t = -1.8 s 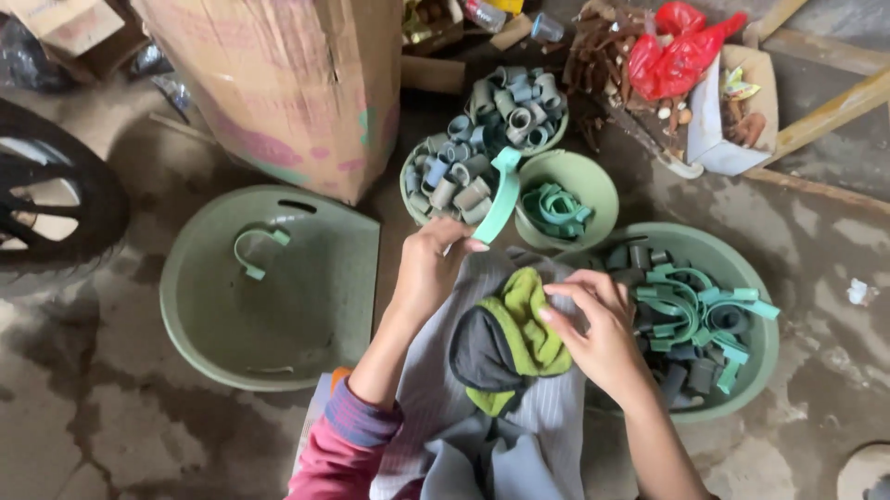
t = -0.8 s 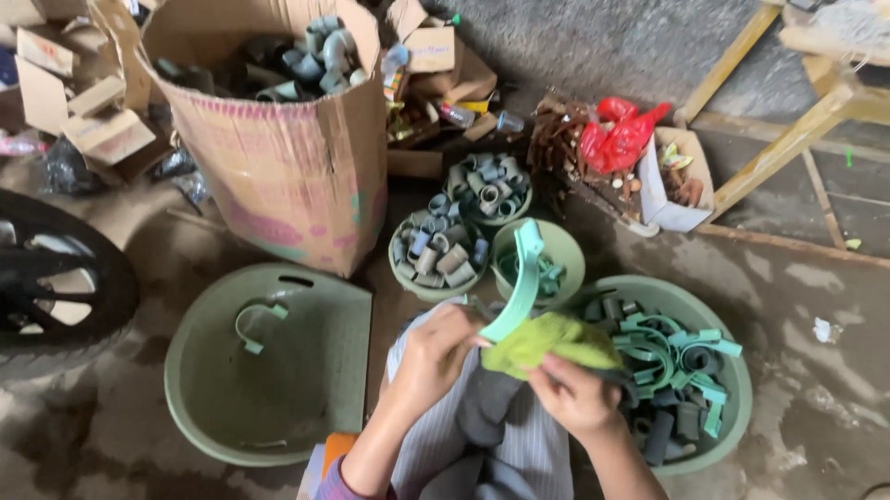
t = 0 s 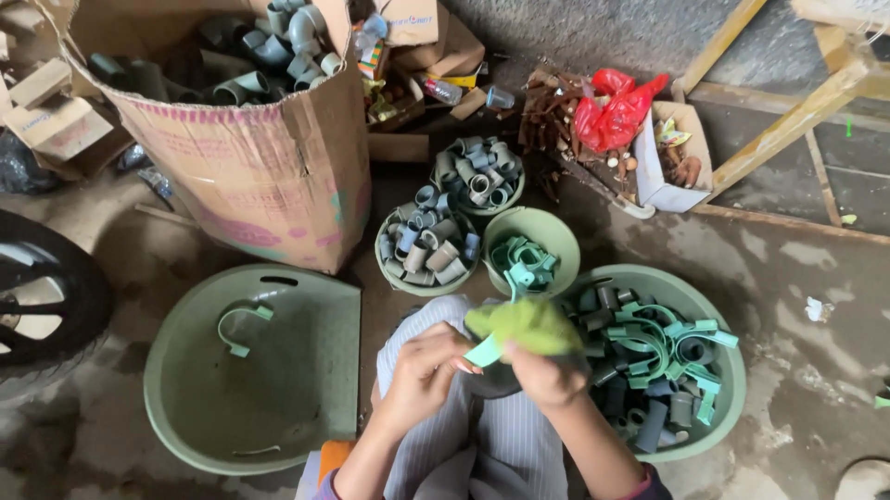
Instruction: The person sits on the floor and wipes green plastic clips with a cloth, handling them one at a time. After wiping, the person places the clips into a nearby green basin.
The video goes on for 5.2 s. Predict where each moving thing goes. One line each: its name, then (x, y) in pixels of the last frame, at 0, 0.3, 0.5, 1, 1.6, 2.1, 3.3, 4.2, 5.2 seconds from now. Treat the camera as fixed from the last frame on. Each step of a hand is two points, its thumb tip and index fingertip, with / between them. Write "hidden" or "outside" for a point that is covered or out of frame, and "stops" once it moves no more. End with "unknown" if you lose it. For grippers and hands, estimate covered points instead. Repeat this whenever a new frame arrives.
green plastic clip: (487, 350) (488, 350) (476, 356) (501, 337) (494, 330) (495, 329) (487, 349) (484, 365) (492, 365)
green and dark gray cloth: (526, 333) (519, 310) (516, 329) (536, 323) (553, 342) (554, 328) (534, 317) (541, 327) (532, 332)
left hand: (467, 359)/(481, 369) (470, 356)/(481, 374) (462, 361)/(477, 370) (483, 368)/(498, 376) (464, 352)/(484, 368) (463, 349)/(482, 367) (459, 356)/(458, 377) (446, 364)/(447, 388) (452, 364)/(459, 384)
right hand: (515, 340)/(515, 339) (516, 328)/(512, 336) (488, 352)/(492, 355) (535, 328)/(536, 337) (526, 339)/(528, 350) (552, 329)/(568, 346) (570, 319)/(569, 320) (577, 335)/(588, 330) (550, 344)/(543, 314)

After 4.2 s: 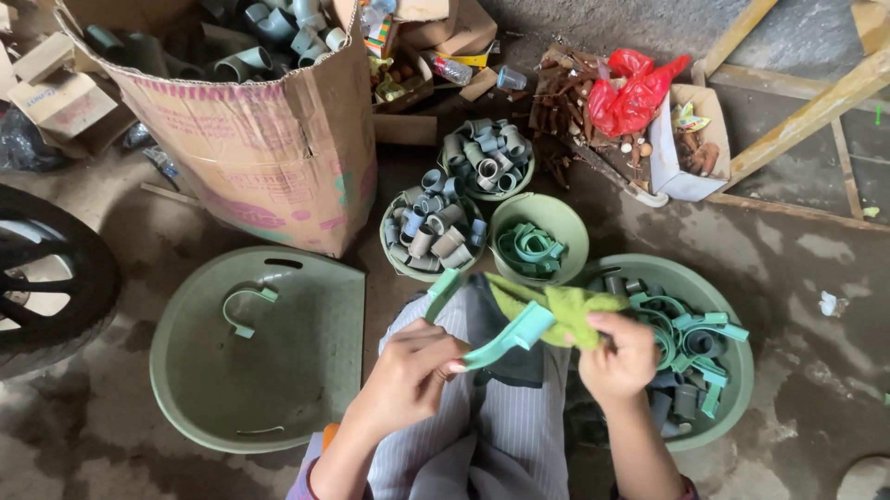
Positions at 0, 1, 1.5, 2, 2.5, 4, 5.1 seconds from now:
green plastic clip: (489, 351) (498, 351) (496, 351) (495, 342) (469, 277) (494, 307) (464, 348)
green and dark gray cloth: (549, 314) (540, 319) (532, 322) (544, 315) (532, 338) (514, 328) (541, 321)
left hand: (451, 349)/(451, 374) (457, 349)/(464, 369) (460, 353)/(462, 372) (463, 350)/(472, 365) (464, 311)/(487, 297) (452, 306)/(448, 296) (428, 314)/(427, 318)
right hand: (586, 323)/(598, 318) (558, 331)/(552, 300) (558, 336)/(539, 317) (556, 338)/(562, 339) (537, 347)/(561, 343) (470, 339)/(475, 343) (569, 323)/(572, 327)

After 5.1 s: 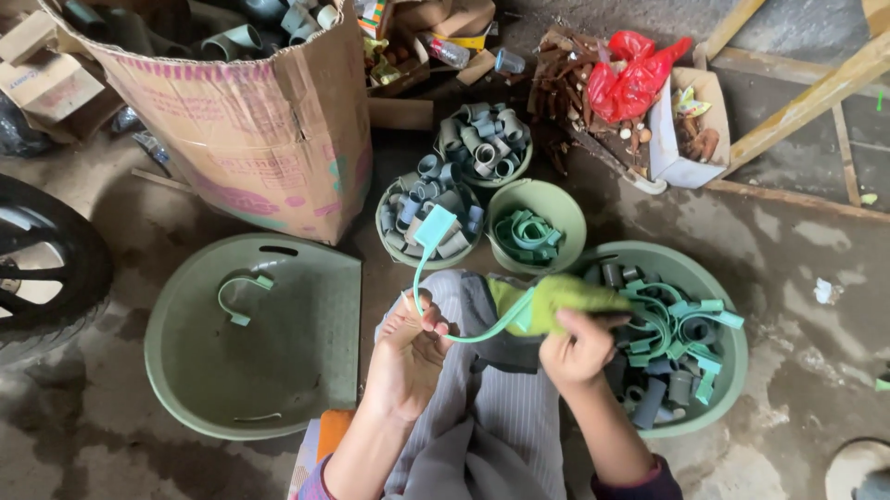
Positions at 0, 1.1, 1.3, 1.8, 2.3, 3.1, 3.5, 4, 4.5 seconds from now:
green plastic clip: (462, 339) (436, 278) (449, 271) (442, 263) (498, 308) (485, 278) (485, 352) (479, 363) (478, 364)
green and dark gray cloth: (540, 311) (512, 309) (500, 324) (501, 344) (516, 377) (487, 307) (513, 304) (502, 299) (506, 317)
left hand: (425, 305)/(425, 309) (424, 274)/(451, 291) (435, 266)/(469, 284) (424, 256)/(457, 266) (485, 275)/(494, 284) (456, 264)/(504, 251) (478, 285)/(509, 257) (470, 288)/(496, 267) (480, 289)/(514, 276)
right hand: (567, 314)/(570, 317) (517, 359)/(535, 338) (485, 385)/(502, 371) (489, 409)/(497, 395) (517, 442)/(513, 433) (478, 346)/(481, 299) (498, 333)/(529, 292) (499, 332)/(516, 285) (501, 348)/(517, 316)

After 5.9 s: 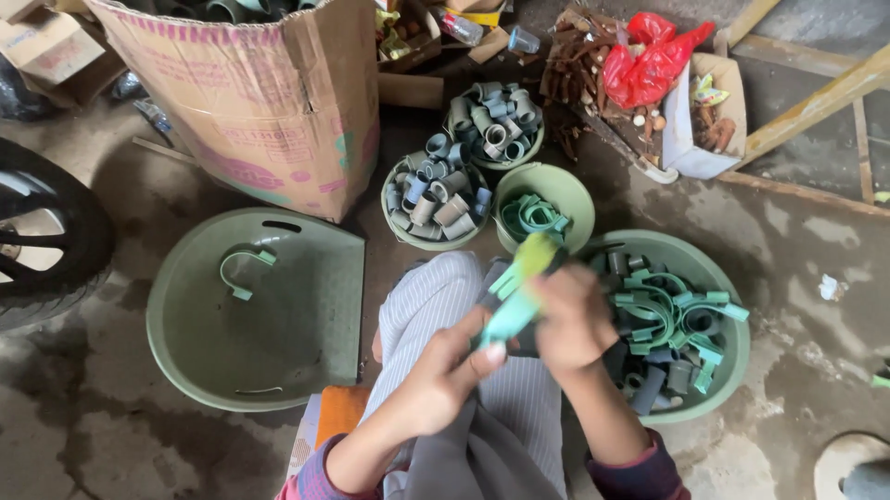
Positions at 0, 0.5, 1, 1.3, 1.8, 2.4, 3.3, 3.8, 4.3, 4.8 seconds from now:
green plastic clip: (509, 317) (526, 332) (477, 309) (489, 315) (481, 296) (472, 271) (479, 230) (559, 208) (540, 224) hidden
green and dark gray cloth: (528, 271) (516, 275) (512, 302) (527, 297) (508, 306) (547, 287) (475, 336) stops
left hand: (502, 345)/(509, 351) (487, 381)/(501, 373) (456, 318)/(478, 329) (431, 297)/(466, 319) (461, 303)/(463, 327) (428, 294)/(454, 302) (463, 252)/(481, 265) (559, 210)/(551, 205) (528, 246)/(522, 228) (451, 198)/(454, 191)
right hand: (556, 301)/(535, 283) (522, 266)/(542, 254) (514, 303)/(522, 274) (534, 311)/(543, 275) (522, 319)/(516, 268) (628, 289)/(598, 258) (496, 298)/(514, 275) (572, 228)/(581, 219) (542, 240)/(545, 230) (465, 192)/(454, 183)

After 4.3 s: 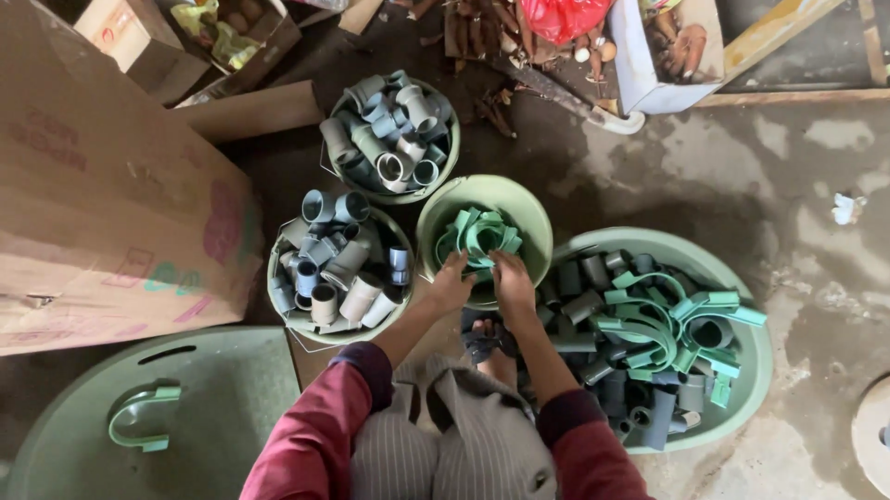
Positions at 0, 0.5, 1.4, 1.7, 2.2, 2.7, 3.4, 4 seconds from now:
green and dark gray cloth: outside outside outside outside outside outside (471, 451) (404, 474)
green plastic clip: (132, 410) (132, 410) (156, 391) (150, 388) (119, 409) outside outside outside
left hand: (475, 276)/(464, 250) (345, 289)/(349, 271) (169, 415)/(140, 406) (146, 414)/(139, 409) (132, 460)/(94, 461) outside outside outside
right hand: (490, 267)/(490, 253) (360, 279)/(340, 272) (182, 400)/(163, 388) (191, 377)/(166, 374) (194, 434)/(148, 400) outside outside outside

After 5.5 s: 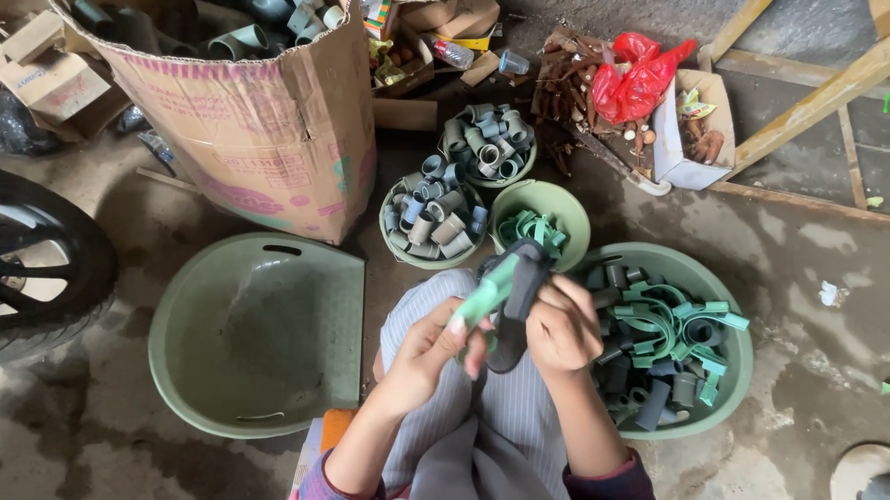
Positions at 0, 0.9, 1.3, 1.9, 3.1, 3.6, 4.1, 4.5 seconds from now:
green and dark gray cloth: (517, 299) (502, 298) (516, 310) (501, 292) (498, 303) (508, 307) (491, 305) (519, 285)
green plastic clip: (483, 299) (487, 308) (480, 316) (481, 313) (507, 287) (496, 281) (503, 268) (492, 284)
left hand: (461, 323)/(488, 331) (463, 335)/(469, 351) (465, 333)/(466, 347) (486, 326)/(477, 335) (462, 351)/(464, 285) (471, 335)/(464, 339) (449, 327)/(467, 337) (465, 324)/(473, 329)
right hand: (538, 293)/(532, 307) (533, 295)/(521, 269) (568, 288)/(545, 294) (525, 303)/(508, 294) (481, 323)/(480, 312) (483, 350)/(486, 331) (498, 293)/(489, 287) (544, 257)/(541, 249)

